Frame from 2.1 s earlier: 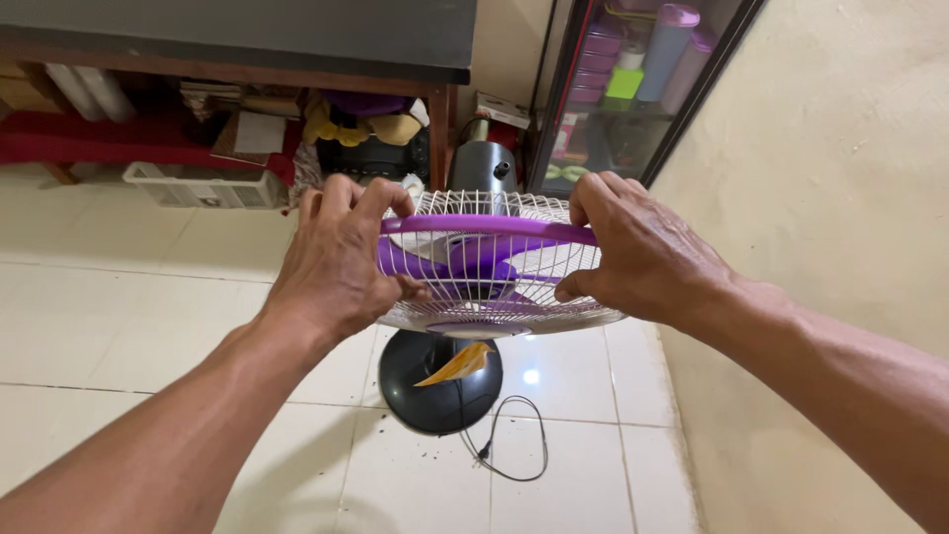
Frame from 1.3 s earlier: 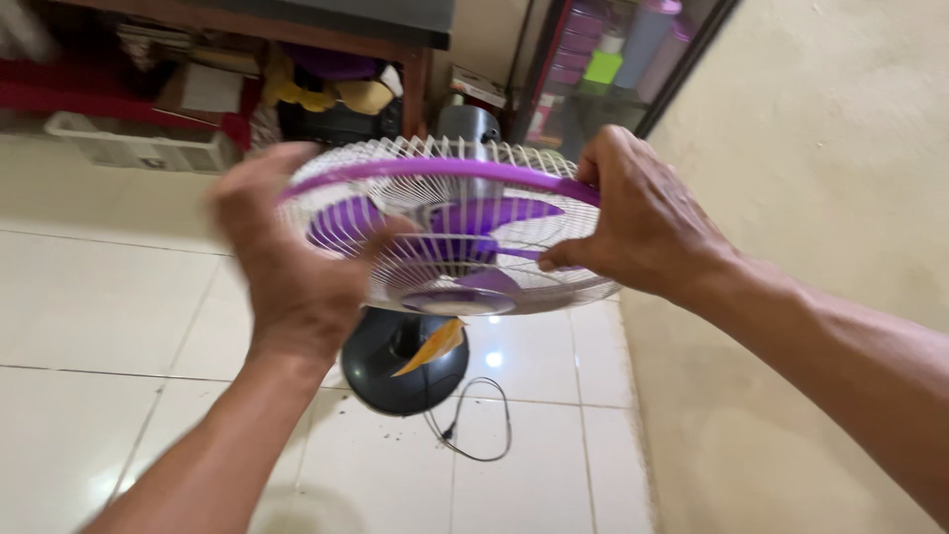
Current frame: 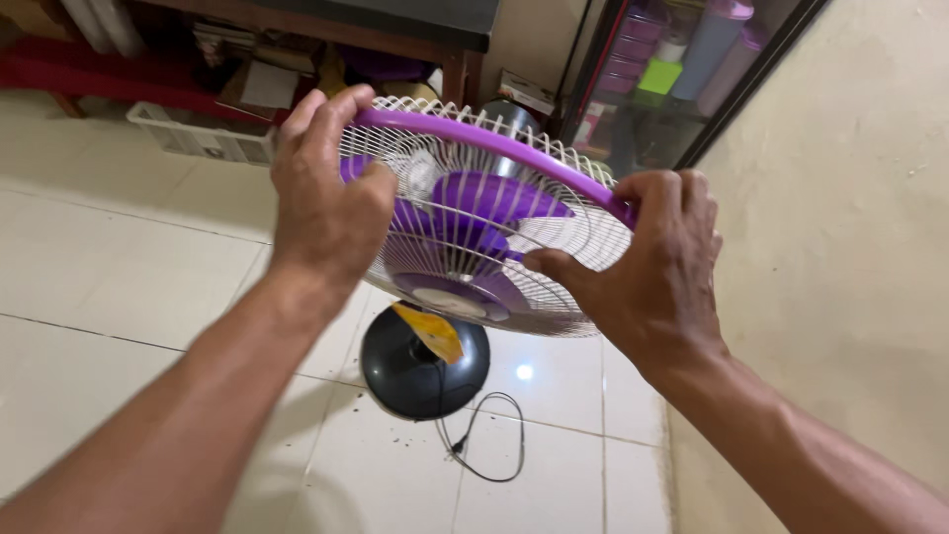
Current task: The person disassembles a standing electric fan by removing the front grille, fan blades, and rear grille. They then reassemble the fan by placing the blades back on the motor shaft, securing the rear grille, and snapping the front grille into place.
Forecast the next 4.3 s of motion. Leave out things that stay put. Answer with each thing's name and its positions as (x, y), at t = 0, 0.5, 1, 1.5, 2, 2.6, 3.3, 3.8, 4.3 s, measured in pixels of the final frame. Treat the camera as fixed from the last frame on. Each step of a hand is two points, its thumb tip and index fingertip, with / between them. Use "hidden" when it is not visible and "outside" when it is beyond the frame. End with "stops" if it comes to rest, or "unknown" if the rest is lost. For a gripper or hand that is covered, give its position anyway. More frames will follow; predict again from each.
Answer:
white wire front grille with yellow tag: (467, 252) (459, 239) (501, 227) (511, 214) (516, 219) (465, 226) (483, 224) (472, 223) (474, 224)
purple plastic rim ring: (489, 141) (484, 153) (527, 150) (518, 135) (524, 139) (470, 152) (497, 140) (498, 185) hidden
purple five-blade propeller: (472, 215) (436, 183) (408, 169) (388, 172) (396, 174) (383, 171) (374, 180) stops
white wire rear grille: (489, 148) (474, 145) (501, 146) (491, 140) (501, 138) (469, 138) (475, 146) (466, 157) (466, 157)
left hand: (384, 171)/(359, 85) (351, 244)/(351, 143) (392, 226)/(390, 145) (412, 222)/(374, 147) (418, 232)/(383, 152) (409, 240)/(375, 152) (400, 231)/(371, 160) (391, 201)/(374, 189) (448, 280)/(372, 219)
right hand: (534, 260)/(619, 199) (550, 267)/(657, 241) (611, 234)/(542, 248) (570, 221)/(507, 254) (542, 225)/(487, 279) (489, 248)/(557, 129) (542, 181)/(548, 207) (510, 197)/(527, 199) unknown

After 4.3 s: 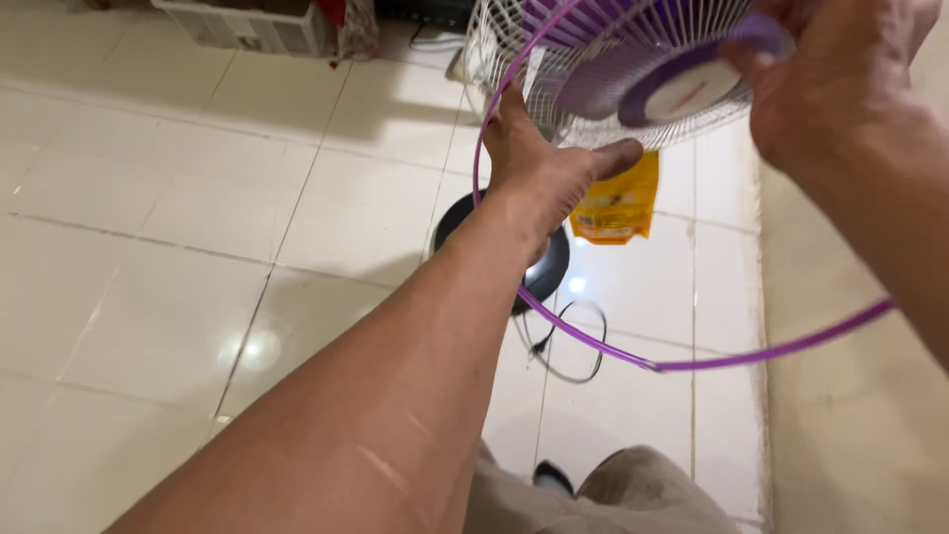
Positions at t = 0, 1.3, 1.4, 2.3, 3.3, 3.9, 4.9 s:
white wire front grille with yellow tag: (660, 82) (648, 143) (648, 143) (539, 271) (463, 313) (447, 314) hidden
purple plastic rim ring: hidden (636, 172) (643, 187) (672, 287) (488, 326) (469, 320) (608, 297)
left hand: (625, 160)/(509, 91) (595, 108)/(564, 40) (598, 125)/(563, 45) (577, 266)/(591, 258) (454, 355)/(464, 347) (454, 373)/(461, 368) (443, 325)/(440, 294)

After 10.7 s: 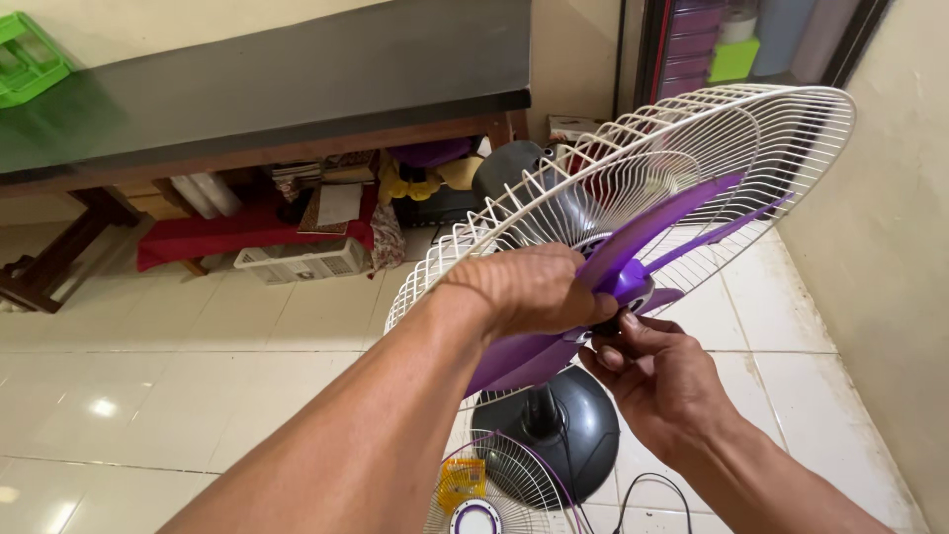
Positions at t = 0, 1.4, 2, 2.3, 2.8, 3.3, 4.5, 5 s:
purple five-blade propeller: (623, 285) (620, 280) (622, 273) (614, 277) (616, 281) (608, 290) (604, 305) (609, 372)
black blade cap: (614, 320) (614, 311) (619, 310) (630, 345) (612, 332) (620, 333) (611, 344) (620, 401)
white wire rear grille: (608, 225) (608, 225) (608, 225) (608, 225) (608, 225) (608, 225) (595, 263) (564, 267)
left hand: (607, 305)/(580, 323) (599, 297)/(589, 311) (604, 292)/(586, 287) (598, 296)/(587, 289) (604, 316)/(601, 304) (560, 344)/(580, 226) (446, 251)/(470, 239) (423, 267)/(448, 236)
right hand: (621, 314)/(611, 320) (643, 320)/(628, 317) (645, 306)/(618, 312) (634, 318)/(620, 316) (634, 272)/(607, 277) (621, 279)/(611, 269) (617, 296)/(613, 284) (633, 350)/(628, 353)

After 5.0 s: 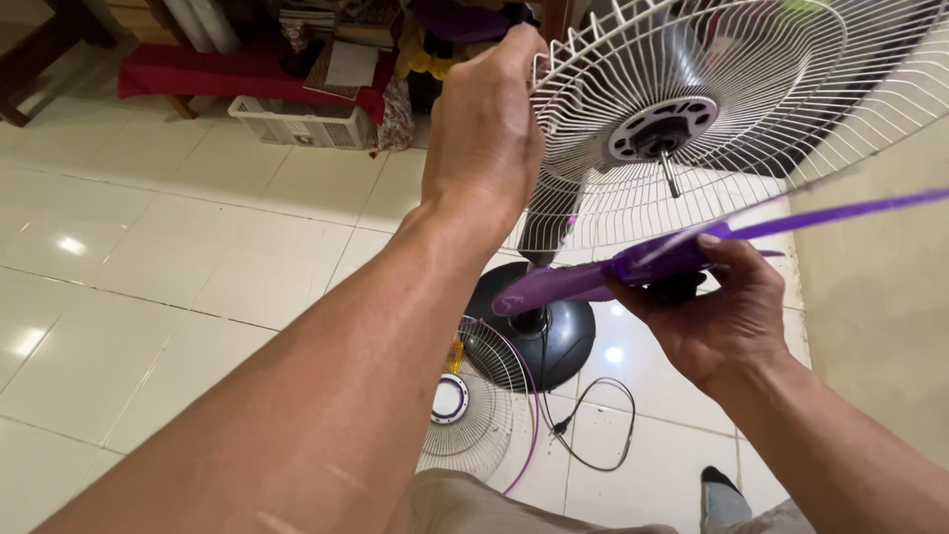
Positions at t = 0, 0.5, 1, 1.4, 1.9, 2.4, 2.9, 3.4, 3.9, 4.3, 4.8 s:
purple five-blade propeller: (660, 263) (637, 291) (606, 347) (579, 376) (525, 429) (478, 470) (464, 463) (461, 459) stops
black blade cap: (675, 288) (657, 316) (636, 375) (617, 402) (592, 467) (537, 476) (530, 467) (524, 468) (494, 457) stops
white wire rear grille: (663, 129) (731, 210) stops
left hand: (500, 94)/(540, 60) (528, 236)/(483, 168) (538, 417)/(522, 381) (502, 441)/(501, 421) (462, 494)/(461, 482) (439, 520)/(437, 512) (434, 517)/(432, 510) (434, 510)/(418, 508) (447, 489)/(434, 486) (476, 425)/(486, 419) (503, 399)/(518, 408)
right hand: (702, 240)/(691, 244) (663, 272)/(649, 282) (618, 318)/(598, 324) (595, 343)/(582, 365) (563, 434)/(551, 444) (520, 475)/(508, 474) (509, 478)/(505, 475) (496, 477)/(499, 475) (499, 469)/(502, 473) (482, 436)/(467, 415) (539, 400)/(543, 393)

